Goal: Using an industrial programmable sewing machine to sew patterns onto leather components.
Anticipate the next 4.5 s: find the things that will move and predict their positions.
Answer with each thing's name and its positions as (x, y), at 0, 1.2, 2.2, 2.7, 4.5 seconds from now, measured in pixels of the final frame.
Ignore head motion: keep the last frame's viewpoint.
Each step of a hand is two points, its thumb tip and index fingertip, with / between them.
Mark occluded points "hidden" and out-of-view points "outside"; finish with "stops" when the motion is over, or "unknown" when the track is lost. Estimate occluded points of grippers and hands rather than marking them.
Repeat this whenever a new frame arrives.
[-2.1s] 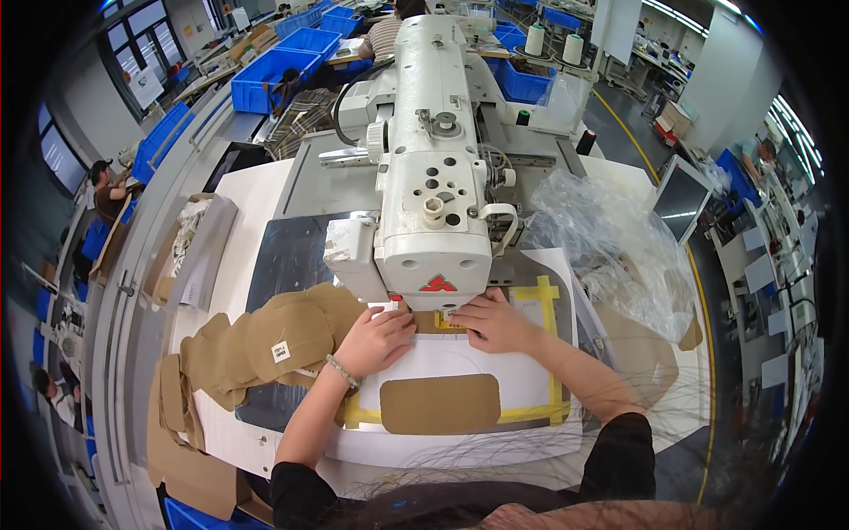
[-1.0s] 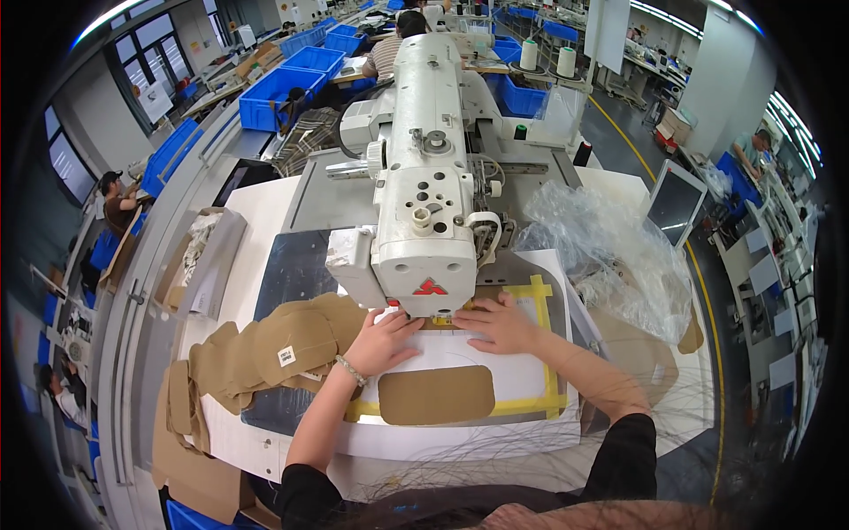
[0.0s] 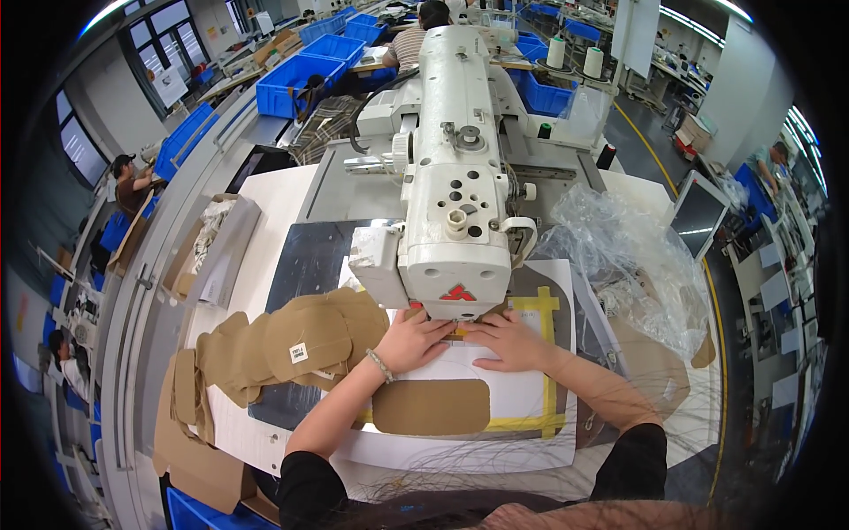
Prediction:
tan fabric panel with sewn label: (464, 315) (465, 310) (465, 311) (467, 352) (347, 345)
black thread snips: hidden hidden (560, 377) hidden (513, 350)
left hand: (444, 347)/(452, 325) (428, 334)/(436, 312) (422, 308)/(421, 307) (422, 362)/(422, 354) (339, 320)/(340, 306)
right hand: (477, 365)/(468, 339) (496, 346)/(494, 338) (507, 318)/(508, 318) (520, 376)/(524, 371) (508, 357)/(514, 336)

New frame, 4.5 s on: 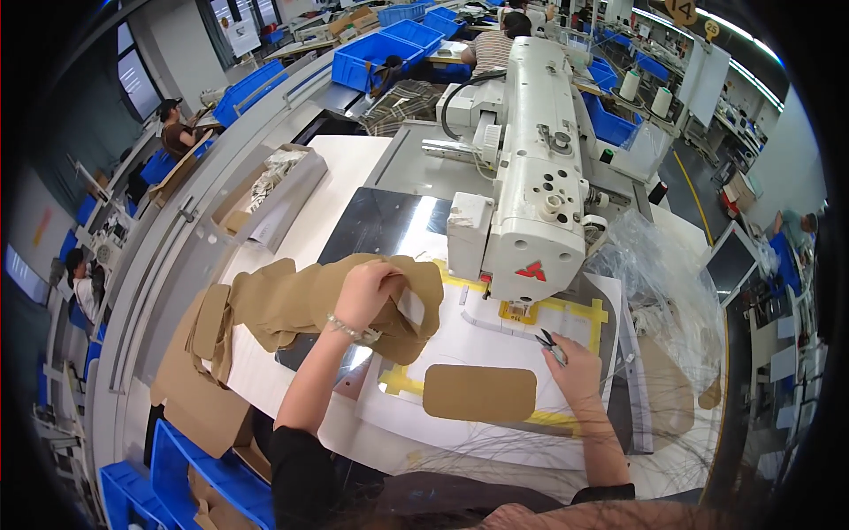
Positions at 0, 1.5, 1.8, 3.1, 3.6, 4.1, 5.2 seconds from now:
tan fabric panel with sewn label: (395, 311) (369, 291) (364, 291) (367, 298) stops
black thread snips: (552, 347) (591, 408) stops
small white backing patch: hidden hidden hidden hidden (536, 341) (518, 327) (518, 312)
left hand: (398, 283)/(402, 270) (333, 283)/(323, 266) (333, 279)/(318, 255) (416, 302)/(422, 291) (515, 355)/(526, 334) (492, 340)/(511, 336) (497, 363)/(509, 321)
right hand: (545, 353)/(554, 335) (585, 410)/(598, 395) (581, 413)/(596, 399) (690, 321)/(690, 321) (537, 356)/(538, 353) (525, 357)/(524, 339) (528, 352)/(525, 332)

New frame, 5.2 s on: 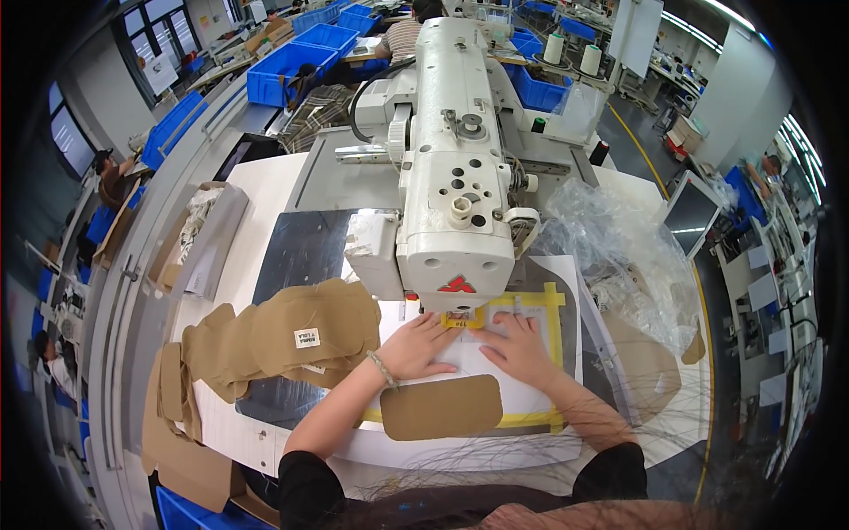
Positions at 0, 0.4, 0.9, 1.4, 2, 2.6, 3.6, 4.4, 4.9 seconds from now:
plain tan fabric panel: (442, 407) (442, 407) (442, 407) (442, 407) (442, 407) (442, 407) (451, 406) (441, 416) (464, 389)
left hand: (454, 370)/(457, 324) (453, 371)/(458, 326) (456, 370)/(458, 325) (455, 369)/(460, 326) (456, 370)/(462, 327) (454, 365)/(466, 328) (450, 397)/(455, 383) (405, 402)/(399, 399) (423, 384)/(419, 373)
right hand: (484, 352)/(476, 333) (486, 352)/(477, 333) (487, 353)/(475, 334) (489, 353)/(478, 334) (489, 354)/(477, 335) (490, 356)/(476, 335) (486, 398)/(481, 380) (485, 401)/(491, 398) (509, 372)/(514, 363)

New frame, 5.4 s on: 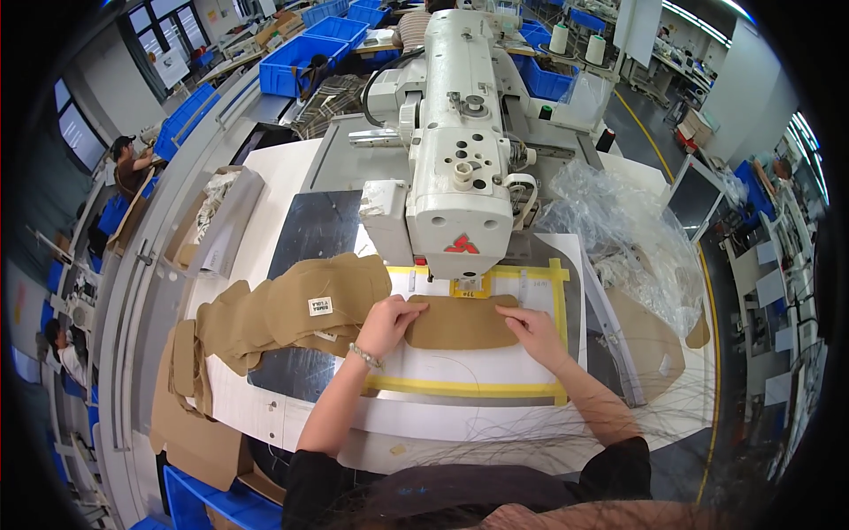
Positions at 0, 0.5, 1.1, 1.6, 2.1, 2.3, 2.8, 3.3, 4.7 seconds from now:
plain tan fabric panel: (462, 322) (466, 284) stops
left hand: (415, 315)/(425, 305) (421, 267)/(412, 254) (436, 315)/(439, 288) (438, 327)/(442, 293) (436, 333)/(438, 300) (435, 334)/(436, 301) (436, 333)/(431, 299) (432, 332)/(427, 298) unknown
right hand: (510, 322)/(501, 309) (510, 279)/(504, 267) (508, 312)/(505, 291) (510, 326)/(505, 307) (518, 326)/(516, 309) (519, 327)/(516, 309) (521, 328)/(517, 308) (520, 329)/(518, 308) (639, 270)/(644, 272)

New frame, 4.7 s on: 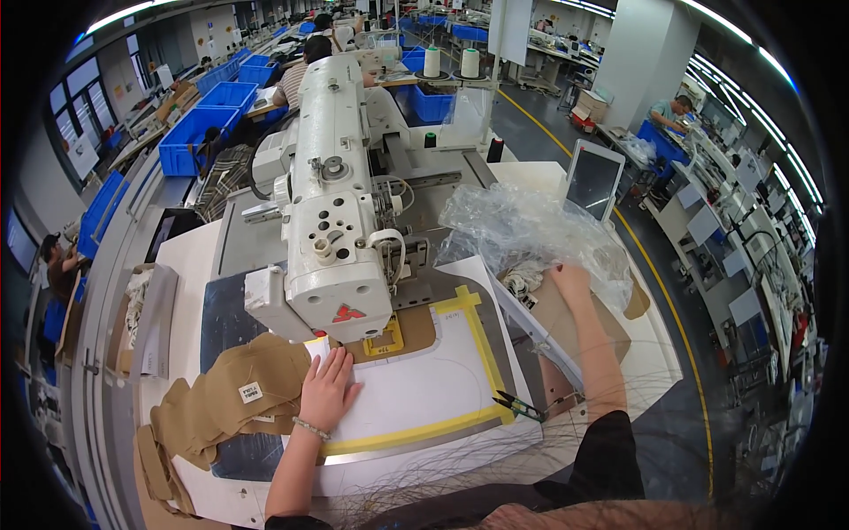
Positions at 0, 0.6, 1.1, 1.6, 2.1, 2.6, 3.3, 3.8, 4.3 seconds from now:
small white printed label: hidden (403, 372) (384, 345) (385, 345) (397, 363) (392, 361) (386, 345) stops
right hand: (551, 266)/(558, 266) (414, 377)/(415, 369) (399, 349)/(394, 344) (400, 347)/(393, 342) (394, 362)/(394, 358) (395, 369)/(398, 360) (400, 343)/(397, 342) (401, 345)/(390, 342) (405, 354)/(390, 345)

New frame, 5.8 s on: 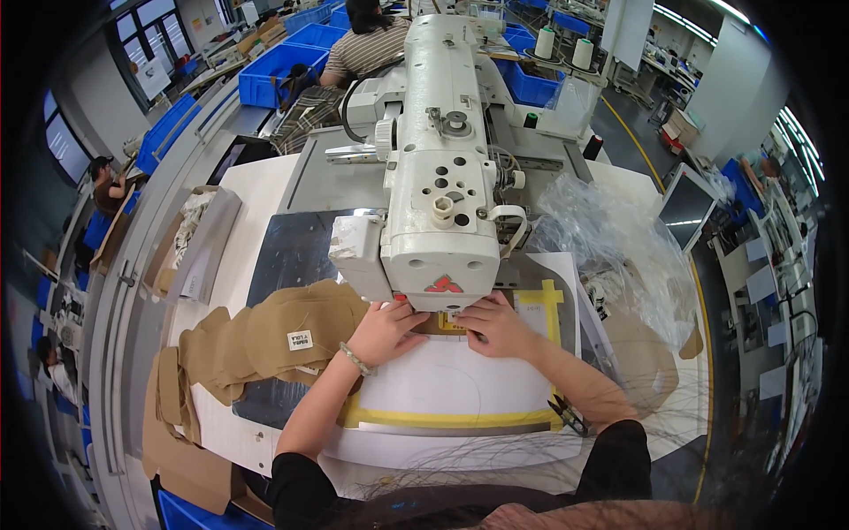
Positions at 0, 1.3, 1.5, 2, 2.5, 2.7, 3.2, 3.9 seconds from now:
left hand: (421, 339)/(426, 317) (430, 337)/(439, 313) (428, 337)/(438, 314) (433, 339)/(442, 316) (430, 341)/(439, 318) (430, 333)/(437, 312) (431, 329)/(434, 308) (416, 317)/(406, 310)
right hand: (470, 331)/(459, 322) (477, 336)/(465, 321) (464, 343)/(456, 330) (464, 344)/(459, 331) (465, 344)/(460, 333) (471, 330)/(466, 323) (476, 330)/(477, 321) (500, 321)/(499, 319)

